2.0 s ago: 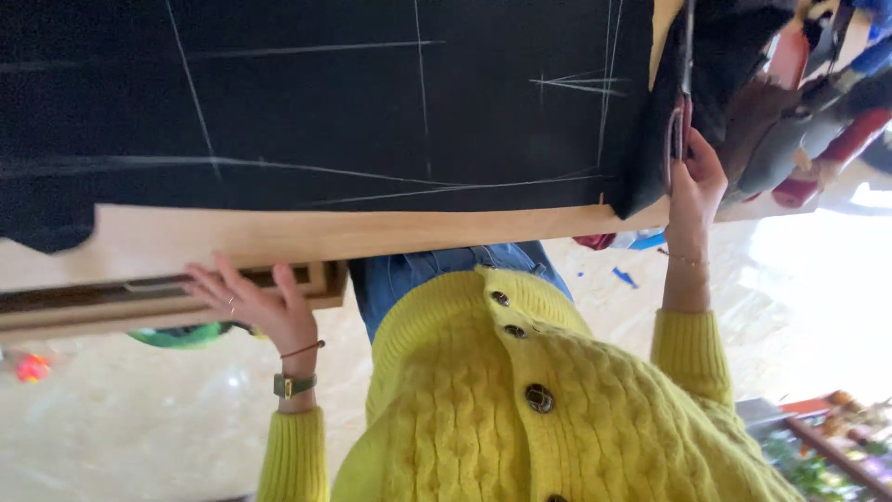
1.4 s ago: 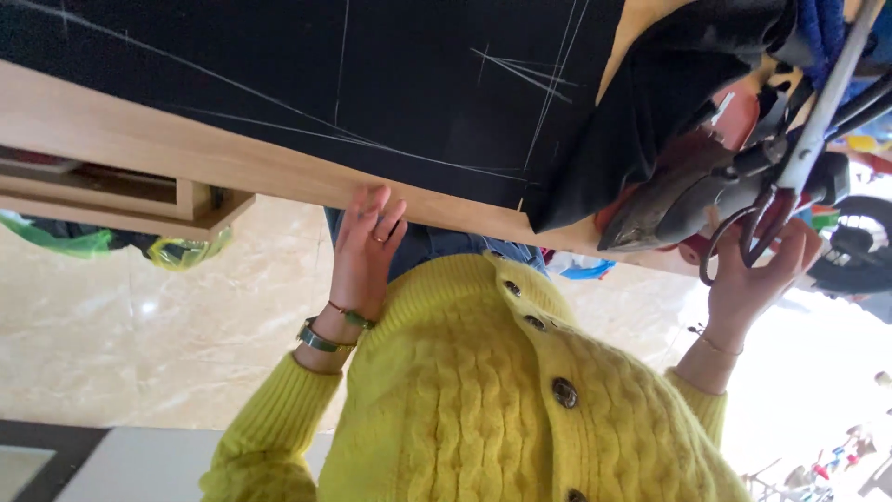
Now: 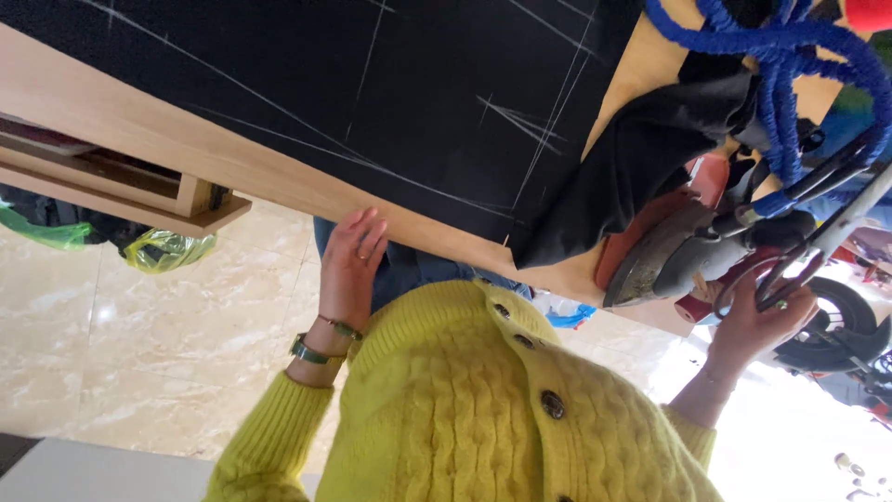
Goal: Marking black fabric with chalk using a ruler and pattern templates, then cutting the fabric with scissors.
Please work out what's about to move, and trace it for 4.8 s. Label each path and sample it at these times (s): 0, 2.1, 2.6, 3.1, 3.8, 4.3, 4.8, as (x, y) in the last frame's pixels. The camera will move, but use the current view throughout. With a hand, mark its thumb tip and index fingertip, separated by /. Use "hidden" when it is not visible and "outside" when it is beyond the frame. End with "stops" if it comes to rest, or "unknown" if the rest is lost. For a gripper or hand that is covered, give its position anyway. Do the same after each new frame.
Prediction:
large tailor's scissors with reddish handles: (822, 244) (679, 11) (679, 11) (679, 11) (679, 11) hidden hidden
white tailor's chalk: hidden outside (536, 122) (425, 239) (442, 259) (547, 203) (528, 211)
long clear ruler with red markings: hidden hidden hidden hidden (271, 232) (240, 208) (229, 216)
right hand: (753, 278)/(775, 291) outside (539, 123)/(549, 119) (434, 234)/(443, 223) (453, 254)/(459, 250) (547, 204)/(555, 203) (527, 212)/(528, 211)

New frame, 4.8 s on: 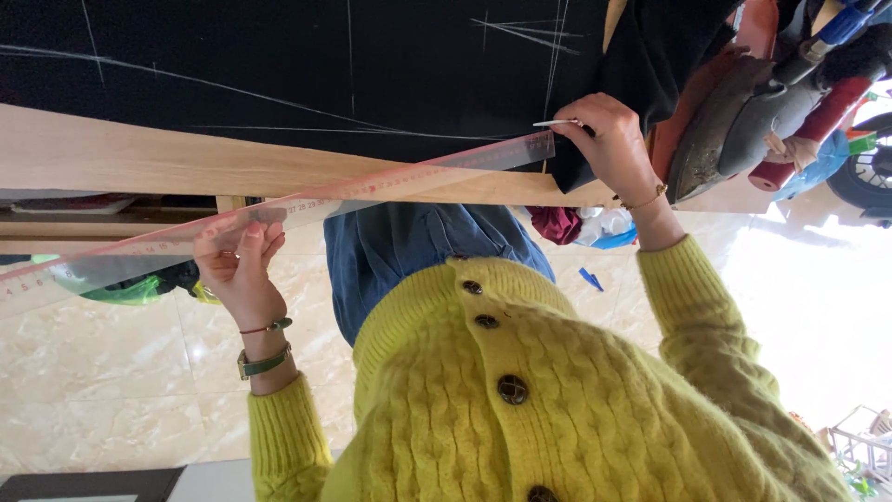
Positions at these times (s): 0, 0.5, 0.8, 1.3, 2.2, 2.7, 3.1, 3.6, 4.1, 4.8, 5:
white tailor's chalk: (555, 123) (539, 133) (534, 133) (549, 127) (518, 136) (489, 138) (455, 137) (420, 132) (378, 122) stops
long clear ruler with red markings: (265, 218) (257, 207) (254, 195) (257, 208) (246, 195) (228, 170) (214, 141) (188, 113) (172, 105) (124, 92) (119, 87)
left hand: (252, 223)/(235, 221) (246, 208)/(222, 207) (245, 198)/(216, 197) (248, 206)/(231, 207) (247, 198)/(223, 201) (241, 170)/(219, 166) (238, 145)/(215, 138) (237, 124)/(217, 116) (233, 119)/(216, 113) (144, 98)/(118, 96) (147, 94)/(120, 90)
right hand: (553, 124)/(555, 122) (543, 129)/(548, 134) (539, 130)/(548, 136) (553, 122)/(560, 125) (520, 135)/(533, 140) (489, 137)/(503, 146) (459, 137)/(472, 145) (424, 134)/(435, 140) (377, 123)/(390, 130) (391, 123)/(400, 129) (387, 122)/(397, 128)

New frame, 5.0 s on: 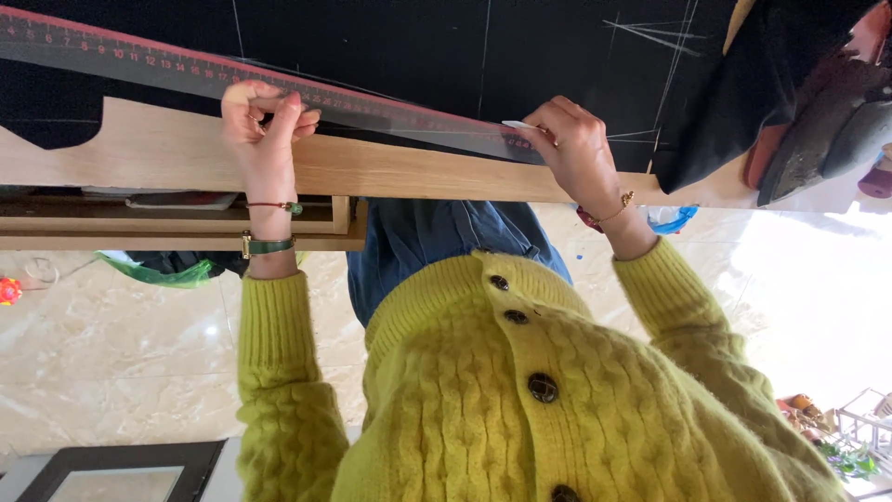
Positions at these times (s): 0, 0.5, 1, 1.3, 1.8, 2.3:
white tailor's chalk: (517, 125) (470, 116) (419, 59) (448, 108) (438, 109) (320, 82)
long clear ruler with red markings: (272, 91) (264, 88) (247, 93) (218, 89) (219, 78) (207, 79)
left hand: (295, 97)/(272, 94) (296, 93)/(276, 91) (272, 104)/(248, 95) (211, 85)/(184, 88) (210, 76)/(190, 77) (216, 78)/(195, 83)
right hand: (521, 125)/(530, 131) (469, 115)/(482, 122) (421, 69)/(436, 71) (452, 111)/(462, 116) (435, 111)/(448, 118) (326, 83)/(342, 89)

